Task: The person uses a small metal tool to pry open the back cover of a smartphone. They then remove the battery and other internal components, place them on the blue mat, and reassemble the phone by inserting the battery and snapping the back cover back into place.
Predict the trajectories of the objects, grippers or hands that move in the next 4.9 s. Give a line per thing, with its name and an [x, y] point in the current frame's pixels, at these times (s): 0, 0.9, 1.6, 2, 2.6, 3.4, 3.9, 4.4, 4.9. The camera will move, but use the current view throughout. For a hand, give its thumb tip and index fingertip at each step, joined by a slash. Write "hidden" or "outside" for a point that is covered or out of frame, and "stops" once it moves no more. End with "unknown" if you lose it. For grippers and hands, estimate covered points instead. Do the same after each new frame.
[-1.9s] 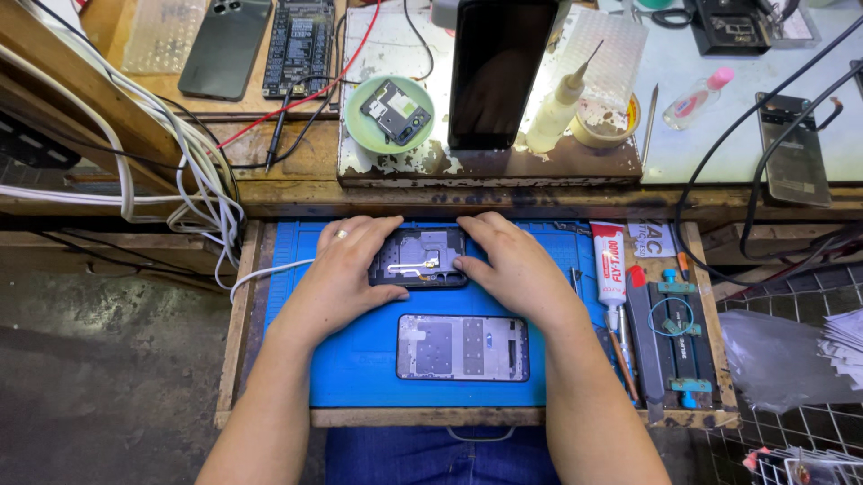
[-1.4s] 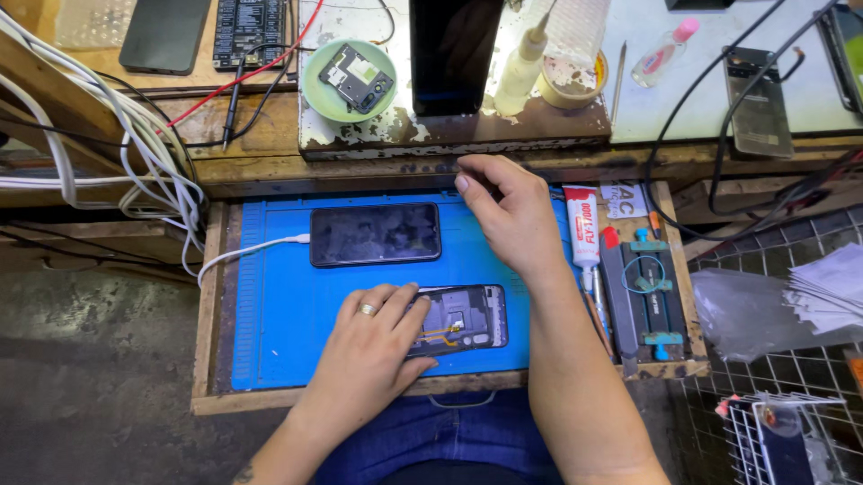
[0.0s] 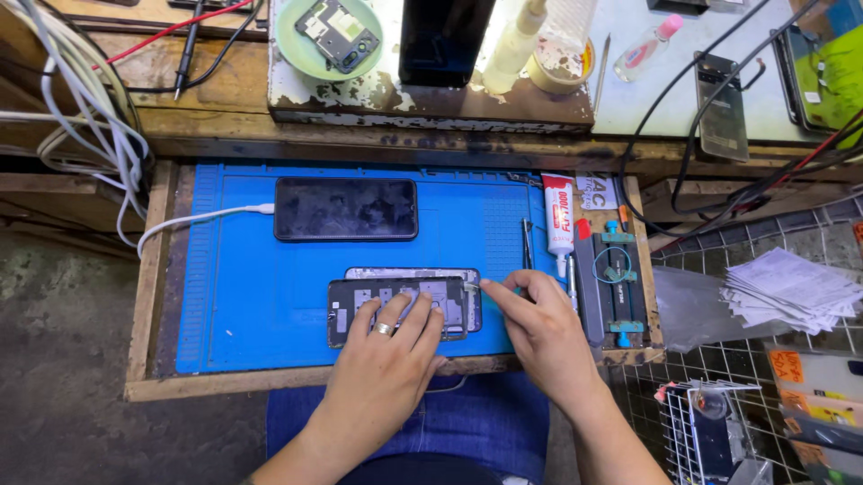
small blade tool with copper and teal handle: [494, 288] [462, 272] [447, 271] [451, 271] [454, 273] [454, 274] [455, 276] [461, 282] [465, 273]
left hand: [439, 361]/[435, 311] [418, 348]/[434, 305] [399, 317]/[406, 286] [399, 287]/[397, 284] [403, 287]/[392, 280] [406, 285]/[395, 276] [391, 260]/[381, 256] [431, 299]/[432, 307] [428, 301]/[435, 309]
right hand: [506, 313]/[485, 281] [469, 286]/[447, 270] [455, 285]/[433, 271] [450, 288]/[435, 274] [451, 288]/[435, 270] [452, 291]/[436, 271] [454, 294]/[436, 272] [437, 289]/[432, 291] [445, 285]/[440, 287]

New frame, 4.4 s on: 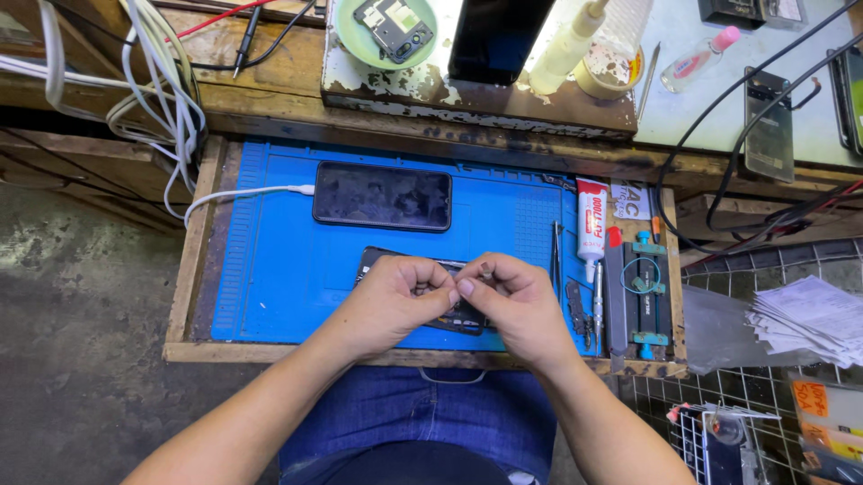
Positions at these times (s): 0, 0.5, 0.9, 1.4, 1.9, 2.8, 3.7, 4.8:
small blade tool with copper and teal handle: [491, 279] [495, 271] [520, 209] [535, 232] [492, 271] [466, 264] [457, 260] [432, 253]
tiny thin black strip: [450, 287] [455, 284] [495, 226] [488, 218] stops
left hand: [457, 293]/[456, 302] [455, 294]/[459, 303] [443, 310]/[432, 306] [426, 330]/[437, 297] stops
right hand: [465, 283]/[458, 286] [472, 281]/[467, 283] [501, 216]/[504, 222] [527, 235]/[517, 211] [490, 285]/[473, 268] [467, 281]/[448, 262] [456, 279]/[435, 258] [429, 274]/[412, 253]

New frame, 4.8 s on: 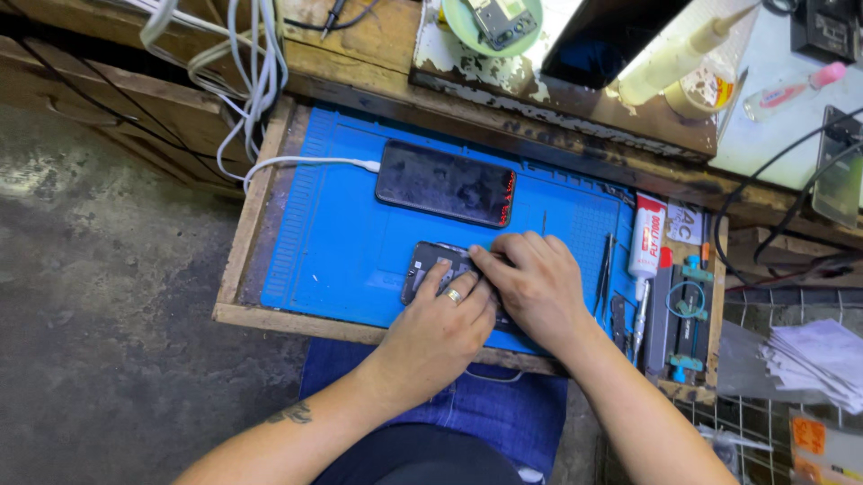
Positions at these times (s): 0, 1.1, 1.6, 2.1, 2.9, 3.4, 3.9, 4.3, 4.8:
small blade tool with copper and teal handle: [494, 255] [576, 294] [572, 289] [570, 290] [568, 291] [569, 292] [569, 293] [568, 297] [566, 301]
right hand: [487, 275]/[473, 252] [580, 306]/[576, 283] [569, 305]/[559, 281] [568, 302]/[559, 284] [563, 305]/[554, 290] [567, 302]/[557, 289] [565, 302]/[558, 289] [565, 310]/[557, 295] [566, 312]/[557, 298]

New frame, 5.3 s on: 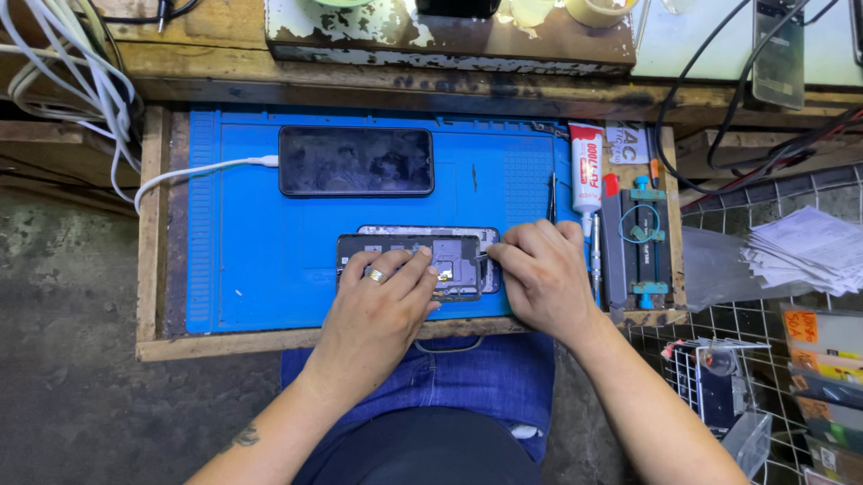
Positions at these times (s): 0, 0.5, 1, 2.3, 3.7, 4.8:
black phone inner frame with orange flex cable: [409, 268] [409, 269] [409, 265] [408, 270] [445, 356] [420, 283]
small blade tool with copper and teal handle: [503, 253] [506, 261] [506, 269] [506, 291] [542, 308] [491, 287]
left hand: [437, 309]/[432, 268] [437, 309]/[432, 270] [437, 306]/[432, 267] [436, 308]/[432, 269] [394, 342]/[390, 291] [418, 295]/[406, 247]
right hand: [508, 264]/[491, 250] [508, 272]/[494, 258] [511, 281]/[495, 268] [514, 301]/[500, 294] [517, 314]/[499, 270] [496, 305]/[470, 285]

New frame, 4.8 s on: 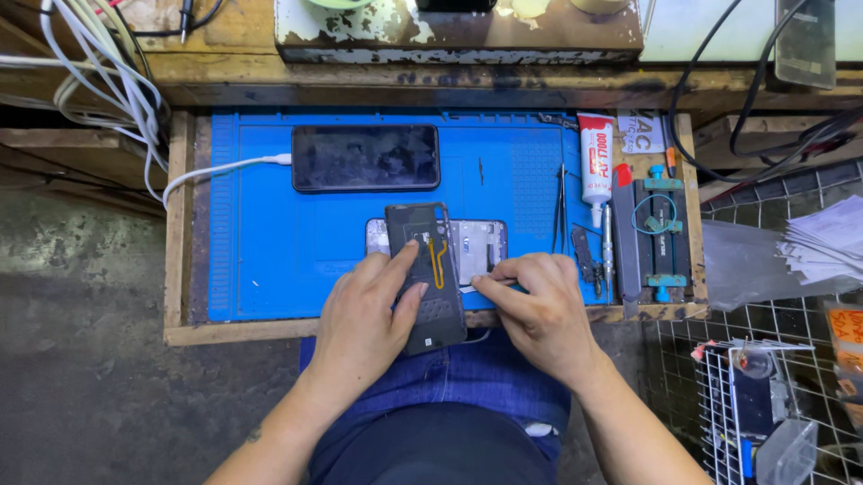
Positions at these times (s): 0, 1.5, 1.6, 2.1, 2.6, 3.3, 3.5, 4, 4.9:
black phone inner frame with orange flex cable: [426, 278] [420, 267] [420, 268] [421, 270] [420, 271] [423, 276] [425, 282] [427, 291] [431, 298]
small blade tool with copper and teal handle: [499, 282] [489, 327] [489, 327] [488, 324] [489, 322] [486, 291] [489, 286] [490, 248] [540, 278]
left hand: [424, 290]/[412, 242] [433, 299]/[407, 236] [435, 300]/[407, 237] [434, 304]/[408, 239] [434, 303]/[407, 240] [434, 314]/[414, 246] [434, 321]/[418, 251] [434, 327]/[424, 257] [442, 329]/[423, 273]
right hand: [505, 300]/[477, 279] [485, 339]/[472, 321] [485, 340]/[470, 320] [488, 340]/[470, 320] [486, 336]/[470, 315] [488, 308]/[469, 288] [487, 300]/[472, 278] [489, 262]/[477, 244] [544, 291]/[544, 243]

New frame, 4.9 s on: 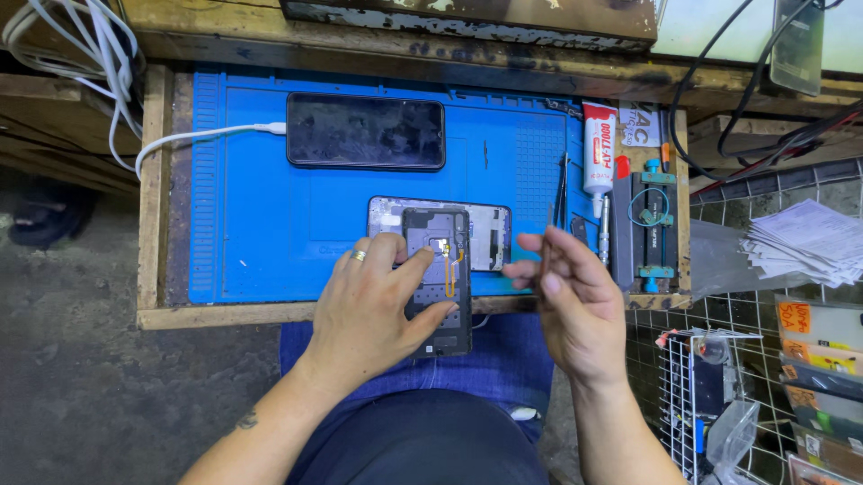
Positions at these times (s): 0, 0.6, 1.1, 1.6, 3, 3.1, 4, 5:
small blade tool with copper and teal handle: [545, 265] [478, 286] [472, 276] [471, 266] [467, 262] [466, 260] [467, 264] [470, 256]
left hand: [446, 314]/[429, 256] [450, 301]/[431, 234] stops
right hand: [548, 279]/[551, 231] [479, 295]/[484, 274] [469, 287]/[471, 260] [468, 278]/[470, 254] [467, 271]/[468, 247] stops

